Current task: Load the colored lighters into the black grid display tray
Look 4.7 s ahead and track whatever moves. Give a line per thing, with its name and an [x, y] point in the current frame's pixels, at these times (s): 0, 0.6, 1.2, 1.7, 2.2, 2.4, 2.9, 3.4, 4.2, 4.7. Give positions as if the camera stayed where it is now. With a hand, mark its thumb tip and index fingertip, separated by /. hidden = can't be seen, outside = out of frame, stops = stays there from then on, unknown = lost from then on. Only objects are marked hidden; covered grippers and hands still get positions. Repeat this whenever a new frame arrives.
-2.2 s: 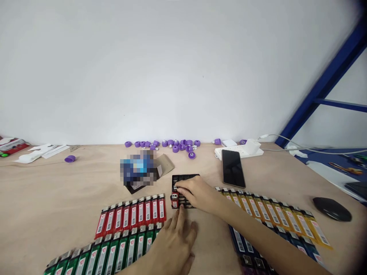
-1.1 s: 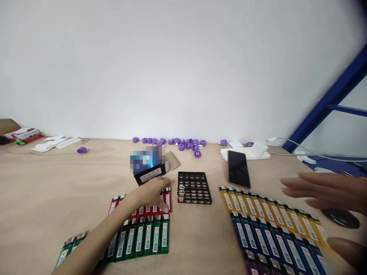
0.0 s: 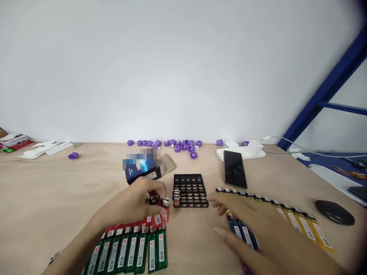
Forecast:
red lighter: [165, 209] [207, 199] [180, 186] [178, 190] stops
red lighter: [155, 205] [164, 184] [164, 190] [164, 189] [179, 213] [185, 215] [202, 184] [194, 180] [177, 185] [178, 184]
left hand: [162, 210]/[163, 206] [167, 174]/[162, 175] [180, 187]/[172, 196] [174, 186]/[168, 195] [178, 199]/[183, 192] [178, 203]/[183, 188] [177, 198]/[180, 188] [176, 196]/[180, 186] [173, 199]/[177, 186] [141, 210]/[148, 199]
right hand: [219, 226]/[206, 199] [207, 196]/[210, 204] [179, 187]/[183, 191] [187, 191]/[185, 195] [173, 230]/[176, 228] [182, 213]/[184, 219] [202, 184]/[202, 187] [193, 179]/[192, 182] [180, 186]/[183, 191] [183, 189]/[184, 194]

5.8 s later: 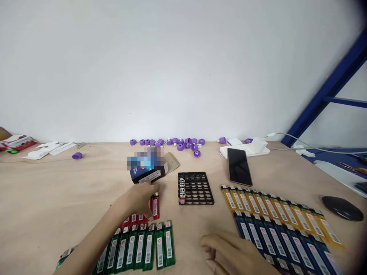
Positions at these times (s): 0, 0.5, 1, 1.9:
red lighter: [155, 207] [159, 206] [174, 210] [180, 213]
red lighter: hidden [151, 208] [158, 197] [157, 193]
left hand: [148, 217]/[157, 196] [150, 215]/[159, 194] [158, 202]/[161, 196] [169, 196]/[169, 189]

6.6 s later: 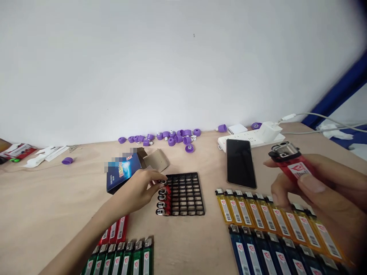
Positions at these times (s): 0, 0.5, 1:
left hand: [163, 182]/[170, 182] [161, 185]/[169, 184] [162, 187]/[170, 189]

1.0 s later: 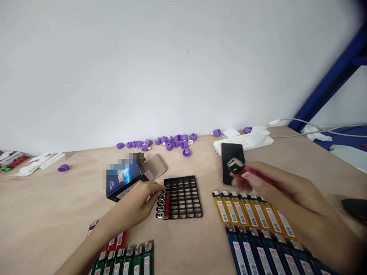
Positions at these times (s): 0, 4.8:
left hand: [161, 190]/[169, 192] outside

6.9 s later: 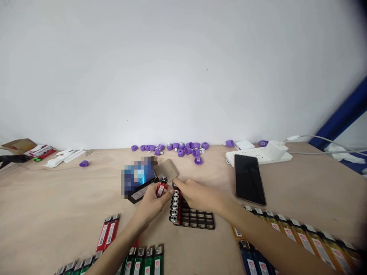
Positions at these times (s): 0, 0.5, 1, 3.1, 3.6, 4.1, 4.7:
red lighter: [161, 188] [160, 188] [166, 193] [177, 188] [177, 188] [177, 188] hidden
red lighter: [112, 231] [112, 231] [112, 231] [115, 224] [122, 219] [218, 262] [183, 173]
red lighter: [104, 233] [104, 233] [104, 233] [105, 230] [116, 227] hidden hidden
left hand: [178, 189]/[170, 194] [178, 189]/[170, 193] [174, 193]/[170, 202] [115, 226]/[113, 223] [123, 228]/[132, 223] unknown
right hand: [186, 193]/[177, 194] [186, 193]/[178, 192] [169, 191]/[168, 186] unknown

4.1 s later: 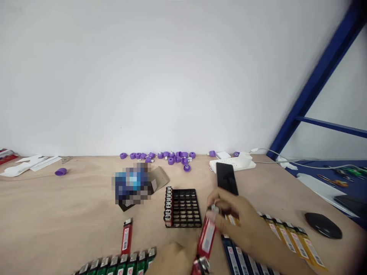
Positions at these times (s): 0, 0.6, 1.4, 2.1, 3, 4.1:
red lighter: [208, 233] [175, 176] [171, 186] stops
red lighter: hidden hidden hidden [164, 189] [177, 173] [170, 181]
right hand: [205, 206]/[209, 208] [179, 171]/[177, 175] [174, 182]/[172, 186] [170, 190]/[167, 188] [179, 171]/[181, 171] [199, 199]/[189, 189]

